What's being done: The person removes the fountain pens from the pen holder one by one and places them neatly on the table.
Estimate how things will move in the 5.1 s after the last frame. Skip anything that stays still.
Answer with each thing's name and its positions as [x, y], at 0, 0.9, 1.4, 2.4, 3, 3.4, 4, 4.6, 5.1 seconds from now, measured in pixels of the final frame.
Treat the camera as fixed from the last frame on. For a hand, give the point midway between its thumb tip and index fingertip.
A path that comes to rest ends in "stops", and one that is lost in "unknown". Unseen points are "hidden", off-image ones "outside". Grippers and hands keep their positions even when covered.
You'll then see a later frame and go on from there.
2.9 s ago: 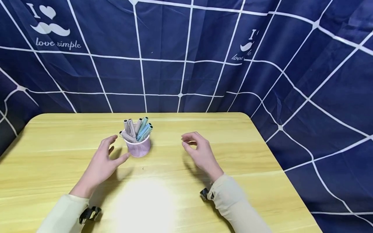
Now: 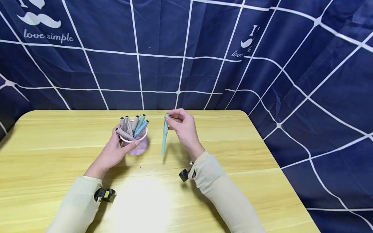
mint green fountain pen: [165, 135] [166, 154] [165, 153] [163, 152] stops
right hand: [171, 116] [168, 137] [169, 136] [167, 132] [154, 122] [152, 122] [150, 123] [152, 120] [156, 116]

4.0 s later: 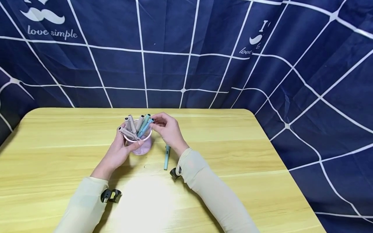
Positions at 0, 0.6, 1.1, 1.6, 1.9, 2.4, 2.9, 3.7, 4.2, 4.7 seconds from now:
light blue fountain pen: [146, 127] [147, 126] [150, 125] [153, 120] [159, 117] [176, 122] [179, 138] [180, 149] stops
right hand: [155, 122] [157, 119] [161, 116] [168, 109] [176, 104] [185, 106] [184, 119] [184, 133] [182, 135] [181, 135]

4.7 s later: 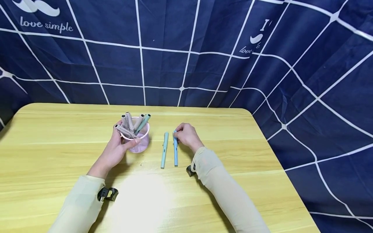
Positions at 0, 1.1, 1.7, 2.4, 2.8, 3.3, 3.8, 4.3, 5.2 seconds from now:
mint green fountain pen: [143, 124] [143, 124] [143, 124] [142, 128] [144, 125] [150, 123] [162, 117] [172, 121] [185, 135]
right hand: [179, 134] [182, 126] [156, 127] [152, 124] [155, 119] [164, 110] [176, 100] [186, 99] [192, 113]

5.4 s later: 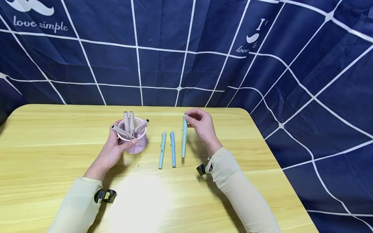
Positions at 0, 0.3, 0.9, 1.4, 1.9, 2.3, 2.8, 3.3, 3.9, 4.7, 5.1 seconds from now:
mint green fountain pen: [185, 136] [185, 139] [186, 146] [187, 149] stops
right hand: [190, 115] [190, 119] [189, 127] [187, 132] [188, 134] [188, 135] [188, 130] [172, 122] [154, 122] [150, 122] [153, 116]

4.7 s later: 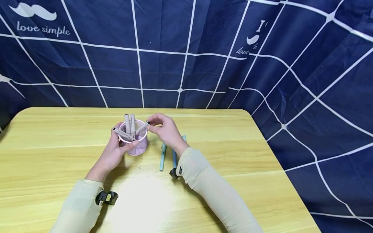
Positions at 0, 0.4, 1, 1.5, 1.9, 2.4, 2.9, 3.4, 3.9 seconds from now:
pale gray fountain pen: [142, 128] [145, 127] [150, 121] [165, 119] [172, 123] [186, 129] [194, 134] [198, 137] [202, 144]
right hand: [151, 124] [154, 118] [163, 108] [175, 101] [181, 104] [192, 110] [198, 114] [203, 119] [206, 126]

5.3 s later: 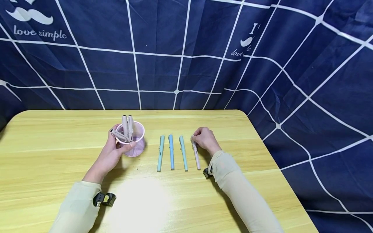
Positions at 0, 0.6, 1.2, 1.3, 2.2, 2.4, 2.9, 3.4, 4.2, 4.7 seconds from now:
pale gray fountain pen: [119, 135] [119, 135] [119, 135] [119, 135] [119, 135] [119, 135] [119, 134] [119, 135] [120, 132] [126, 127]
right hand: [198, 138] [198, 138] [197, 130] [191, 125] [135, 132] [127, 132] [119, 134] [119, 135] [123, 132] [128, 124]

